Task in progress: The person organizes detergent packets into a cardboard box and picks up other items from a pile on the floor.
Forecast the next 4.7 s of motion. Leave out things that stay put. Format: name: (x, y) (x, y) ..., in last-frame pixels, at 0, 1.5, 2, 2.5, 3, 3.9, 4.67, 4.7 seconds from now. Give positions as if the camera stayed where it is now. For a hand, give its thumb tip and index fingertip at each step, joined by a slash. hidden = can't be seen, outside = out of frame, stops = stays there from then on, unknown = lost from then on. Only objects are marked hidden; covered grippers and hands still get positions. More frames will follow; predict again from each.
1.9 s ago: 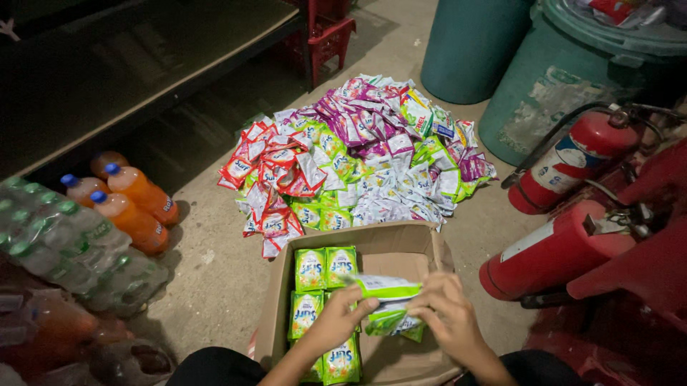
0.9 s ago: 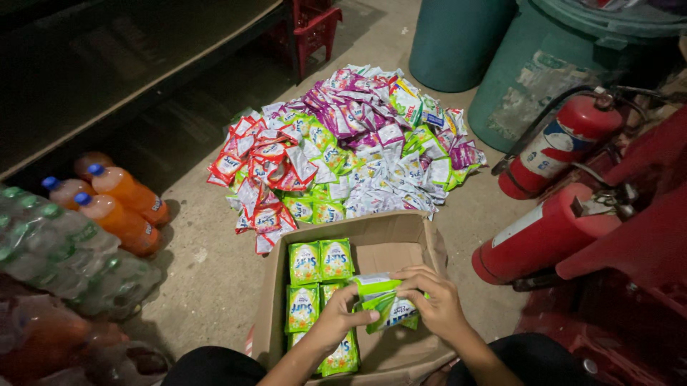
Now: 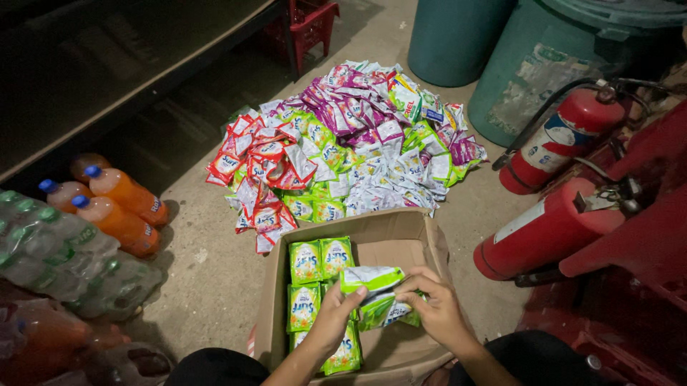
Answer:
green Surf detergent sachet strip: (378, 296) (383, 300) (385, 310) (376, 293) (379, 307) (386, 298) stops
left hand: (365, 289)/(371, 277) (365, 322)/(380, 295) (358, 281)/(379, 287) (357, 281)/(376, 282) (378, 304)/(385, 297) (380, 304)/(373, 288) (370, 297)/(374, 291) (370, 297)/(373, 291)
right hand: (403, 296)/(401, 295) (406, 296)/(408, 297) (401, 299)/(402, 299) (399, 299)/(397, 295) (394, 296)/(395, 296) (398, 295)/(398, 293) (397, 290)/(395, 278) (396, 292)/(393, 275)

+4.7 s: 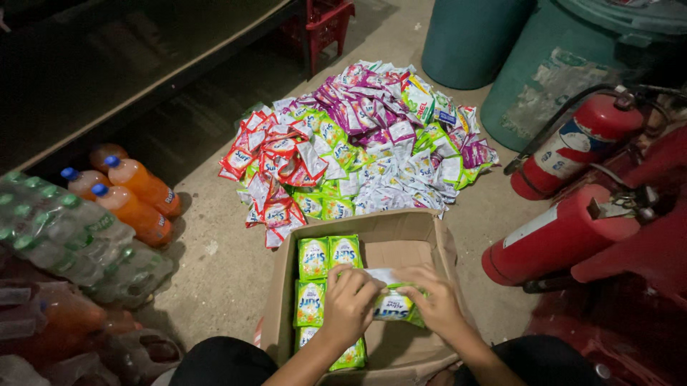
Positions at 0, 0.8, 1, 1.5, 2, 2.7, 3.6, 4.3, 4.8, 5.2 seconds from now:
green Surf detergent sachet strip: (395, 298) (379, 308) (373, 301) (362, 296) (367, 306) (392, 325) (375, 296) (386, 272) (383, 296) (390, 309)
left hand: (377, 293)/(381, 287) (379, 288)/(385, 272) (368, 284)/(372, 261) (351, 260)/(359, 254) (363, 270)/(363, 245) (381, 284)/(395, 270) (351, 282)/(375, 279) (357, 269)/(361, 258) (352, 286)/(378, 289) (357, 275)/(363, 263)
right hand: (404, 289)/(401, 273) (396, 349)/(392, 344) (403, 348)/(394, 344) (388, 351)/(388, 340) (391, 356)/(391, 344) (410, 309)/(403, 308) (416, 256)/(417, 244) (390, 269)/(385, 260) (391, 292)/(401, 265) (392, 310)/(396, 268)

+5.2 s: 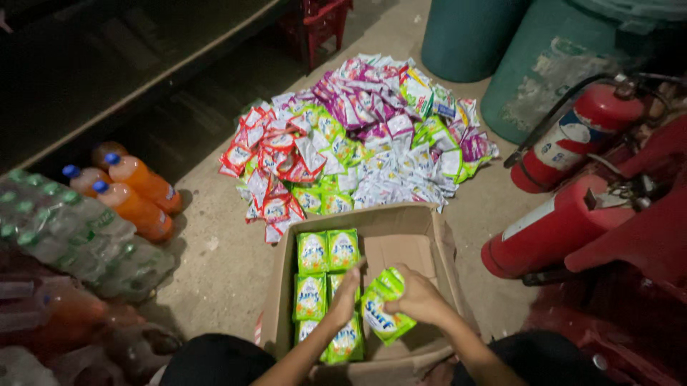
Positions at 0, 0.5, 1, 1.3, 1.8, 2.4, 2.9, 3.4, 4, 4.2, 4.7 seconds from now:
green Surf detergent sachet strip: (386, 306) (381, 321) (377, 292) (374, 292) (375, 291) (378, 290) (380, 292) (394, 313) stops
left hand: (354, 273)/(360, 261) (374, 301)/(385, 303) (377, 309)/(358, 272) (374, 311)/(353, 270) (375, 310)/(355, 271) (376, 310)/(361, 271) (378, 316)/(368, 276) (376, 325)/(377, 287) (372, 331)/(386, 293) (369, 328)/(387, 294) (368, 324)/(386, 291)
right hand: (388, 307)/(392, 265) (387, 301)/(377, 297) (389, 278)/(385, 268) (388, 288)/(383, 272) (390, 281)/(392, 281) (390, 283)/(388, 280) (388, 287)/(387, 283) (398, 300)/(393, 285) (396, 319)/(388, 293) (396, 317)/(391, 299) (393, 310)/(394, 300)

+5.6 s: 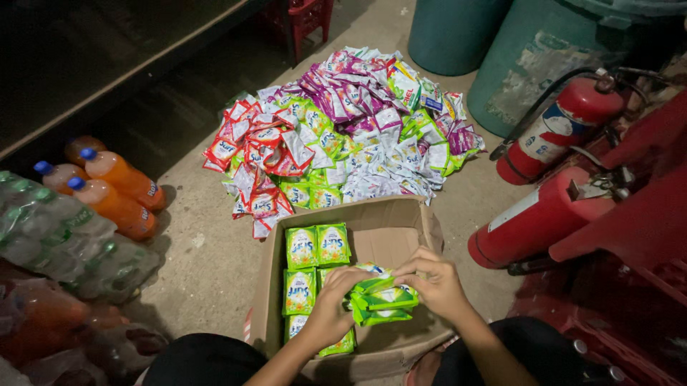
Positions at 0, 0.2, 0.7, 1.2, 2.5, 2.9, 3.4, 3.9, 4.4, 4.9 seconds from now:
green Surf detergent sachet strip: (382, 297) (382, 295) (362, 276) (359, 281) (366, 295) (363, 307) (345, 297) (335, 287) stops
left hand: (369, 309)/(372, 277) (365, 309)/(370, 274) (360, 295)/(350, 259) (353, 299)/(344, 259) (360, 278)/(349, 275) (351, 280)/(343, 280) (336, 277)/(325, 272) (322, 290)/(313, 270) stops
right hand: (403, 281)/(398, 274) (398, 275)/(401, 271) (377, 282)/(374, 278) (382, 274)/(384, 273) (378, 268)/(375, 264) (369, 280)/(352, 291) (347, 280)/(341, 284) (341, 277)/(345, 277) (321, 286)/(325, 263) (323, 289)/(329, 265)

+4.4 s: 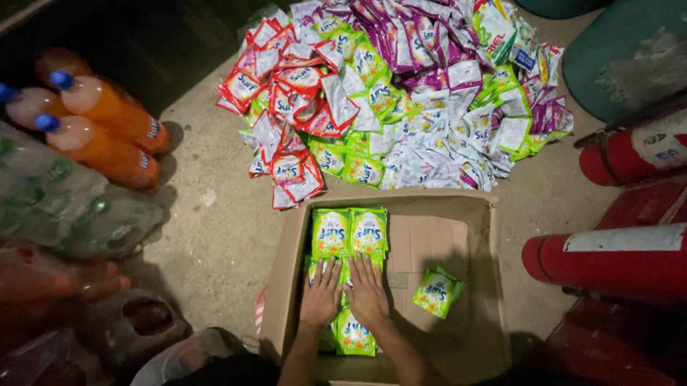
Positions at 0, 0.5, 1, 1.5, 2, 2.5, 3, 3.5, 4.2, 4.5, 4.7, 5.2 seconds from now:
green Surf detergent sachet strip: (348, 165) (348, 165) (348, 165) (339, 139) (344, 144) (408, 192) hidden outside (466, 340) (454, 343) (458, 348) (466, 358)
left hand: (341, 284)/(337, 259) (342, 283)/(339, 259) (368, 209)/(368, 199) (358, 140)/(360, 123) (353, 175)/(353, 165) (393, 177)/(394, 165) unknown
right hand: (342, 283)/(351, 255) (343, 283)/(354, 255) (383, 215)/(379, 208) (361, 152)/(378, 142) (355, 180)/(368, 170) (433, 172)/(450, 159) unknown

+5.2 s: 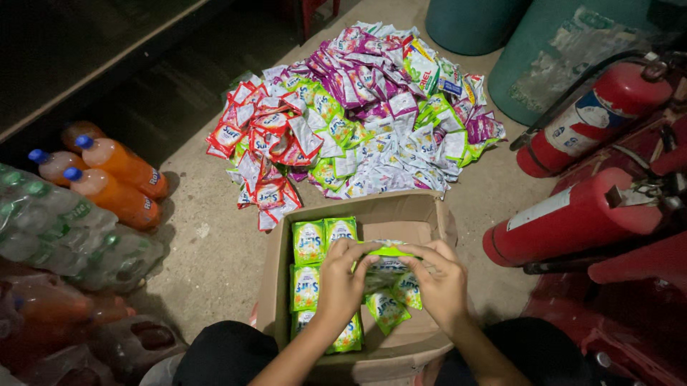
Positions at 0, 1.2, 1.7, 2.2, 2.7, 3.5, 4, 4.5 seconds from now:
green Surf detergent sachet strip: (384, 277) (392, 289) (390, 286) (386, 276) (394, 294) (391, 297) (394, 281) (377, 309)
left hand: (373, 258)/(376, 245) (379, 272)/(383, 268) (380, 267)/(377, 265) (371, 261)/(368, 259) (388, 277)/(387, 273) (380, 278)/(375, 265) (346, 245)/(363, 259) (384, 274)/(393, 279)
right hand: (405, 260)/(403, 247) (403, 270)/(406, 263) (417, 263)/(420, 256) (419, 252)/(422, 226) (403, 276)/(400, 271) (418, 275)/(414, 270) (435, 266)/(433, 262) (390, 357)/(386, 349)

